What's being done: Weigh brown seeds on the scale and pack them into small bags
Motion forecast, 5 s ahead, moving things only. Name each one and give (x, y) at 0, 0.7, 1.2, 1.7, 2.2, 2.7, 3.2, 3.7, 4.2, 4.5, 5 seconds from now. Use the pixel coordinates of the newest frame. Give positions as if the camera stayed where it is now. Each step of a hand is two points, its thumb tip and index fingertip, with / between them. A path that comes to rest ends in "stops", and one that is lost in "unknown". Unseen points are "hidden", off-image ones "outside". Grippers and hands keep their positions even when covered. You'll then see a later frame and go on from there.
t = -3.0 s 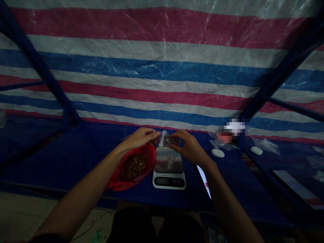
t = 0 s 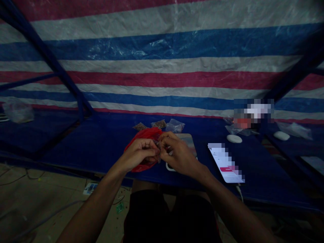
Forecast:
small clear zip bag: (158, 150) (157, 147) (152, 146) (149, 144) (143, 144) (146, 142) (150, 136) (167, 117) (179, 120) (179, 120) hidden
small clear zip bag: (159, 124) (159, 124) (159, 124) (159, 124) (159, 124) (159, 124) (159, 124) (159, 124) (161, 121) (160, 116) (170, 115)
left hand: (161, 153)/(157, 154) (152, 148)/(149, 149) (158, 153)/(156, 142) (153, 151)/(149, 140) (143, 149)/(144, 138) (141, 146)/(146, 138) (151, 142)/(150, 135) (163, 130)/(161, 110) (164, 126)/(162, 125) (163, 120)/(160, 117) (170, 121)/(166, 114)
right hand: (161, 152)/(163, 154) (165, 148)/(166, 149) (159, 141)/(162, 146) (157, 144)/(157, 139) (165, 134)/(166, 133) (170, 132)/(172, 132) (171, 134)/(165, 134) (177, 120)/(175, 123) (183, 121)/(183, 125) (189, 121)/(187, 120) (179, 113)/(177, 113)

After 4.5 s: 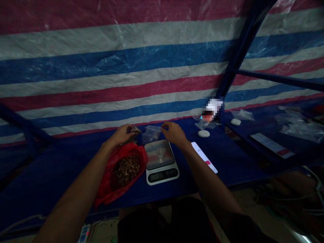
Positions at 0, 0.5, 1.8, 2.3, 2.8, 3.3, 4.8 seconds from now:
small clear zip bag: (134, 130) (140, 129) (132, 149) (133, 148) (123, 154) (119, 163) (121, 145)
left hand: (138, 133)/(134, 130) (140, 135)/(136, 128) (136, 147)/(134, 153) (127, 150)/(124, 153) (130, 157)/(130, 150) (120, 170)/(120, 162) (127, 152)/(123, 130)
right hand: (161, 128)/(160, 128) (146, 125)/(146, 125) (135, 149)/(134, 155) (140, 147)/(141, 151) (144, 140)/(143, 145) (146, 131)/(150, 136) (129, 143)/(125, 136)

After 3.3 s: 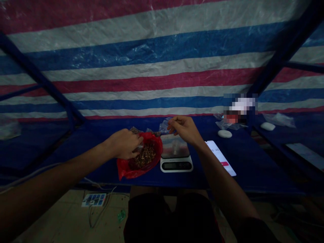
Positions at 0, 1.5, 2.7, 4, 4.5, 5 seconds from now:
small clear zip bag: (138, 146) (142, 130) hidden hidden hidden hidden
small clear zip bag: hidden hidden (154, 134) (138, 156) (143, 136) (135, 149)
left hand: (138, 152)/(139, 146) (147, 137)/(144, 117) (133, 159)/(141, 159) (129, 163)/(133, 154) (132, 151)/(133, 144) (136, 141)/(133, 150)
right hand: (167, 120)/(169, 126) (148, 130)/(146, 122) (153, 129)/(151, 131) (141, 150)/(141, 153) (143, 134)/(145, 138) (133, 149)/(135, 151)

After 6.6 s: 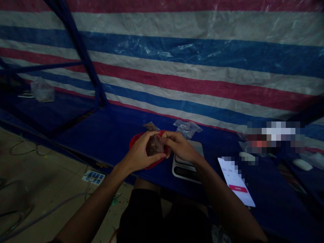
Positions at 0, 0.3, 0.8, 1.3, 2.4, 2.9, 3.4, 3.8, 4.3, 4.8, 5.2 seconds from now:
small clear zip bag: (155, 144) (152, 144) (150, 141) (150, 139) (182, 122) hidden hidden hidden hidden hidden hidden
small clear zip bag: (151, 126) (151, 126) (151, 126) (151, 126) hidden (156, 129) (151, 131) (146, 130) (164, 124) (174, 136) (176, 145)
left hand: (163, 153)/(160, 134) (158, 150)/(157, 135) (156, 148)/(153, 137) (147, 147)/(153, 138) (183, 129)/(182, 119) (155, 134)/(160, 132) (149, 136)/(155, 135) (145, 135)/(151, 132) (167, 134)/(164, 116) (176, 146)/(175, 128) (177, 137)/(169, 147)
right hand: (160, 140)/(163, 145) (159, 142)/(161, 143) (163, 137)/(163, 144) (188, 123)/(185, 129) (206, 118)/(201, 123) (200, 120)/(194, 124) (197, 121)/(193, 126) (195, 122)/(191, 127) (182, 130)/(180, 138) (178, 139)/(179, 143) (175, 143)/(177, 147)

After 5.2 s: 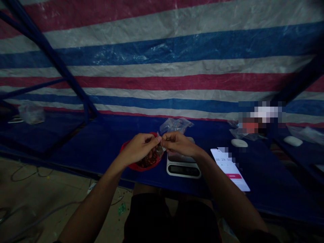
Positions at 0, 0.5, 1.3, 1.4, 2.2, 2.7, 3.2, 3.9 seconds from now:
small clear zip bag: (158, 146) (156, 149) (157, 150) (155, 149) (141, 145) (143, 146) (143, 146) (147, 127)
left hand: (161, 137)/(157, 148) (160, 142)/(156, 149) (165, 158)/(159, 138) (164, 155)/(160, 140) (142, 151)/(142, 142) (138, 149)/(140, 144) (139, 149)/(141, 144) (152, 133)/(154, 123)
right hand: (159, 144)/(164, 148) (156, 147)/(161, 151) (161, 147)/(164, 152) (162, 147)/(163, 153) (160, 133)/(165, 142) (164, 152)/(158, 151) (163, 152)/(164, 155) (158, 150)/(159, 152)

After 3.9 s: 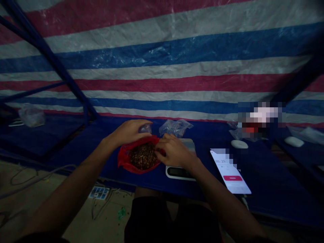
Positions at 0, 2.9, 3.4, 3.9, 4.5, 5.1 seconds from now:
small clear zip bag: (145, 129) (156, 134) stops
right hand: (156, 152)/(157, 154) (147, 149)/(145, 152) (172, 141)/(168, 144) (187, 147)/(183, 153) (185, 149)/(181, 151) (192, 141)/(188, 143)

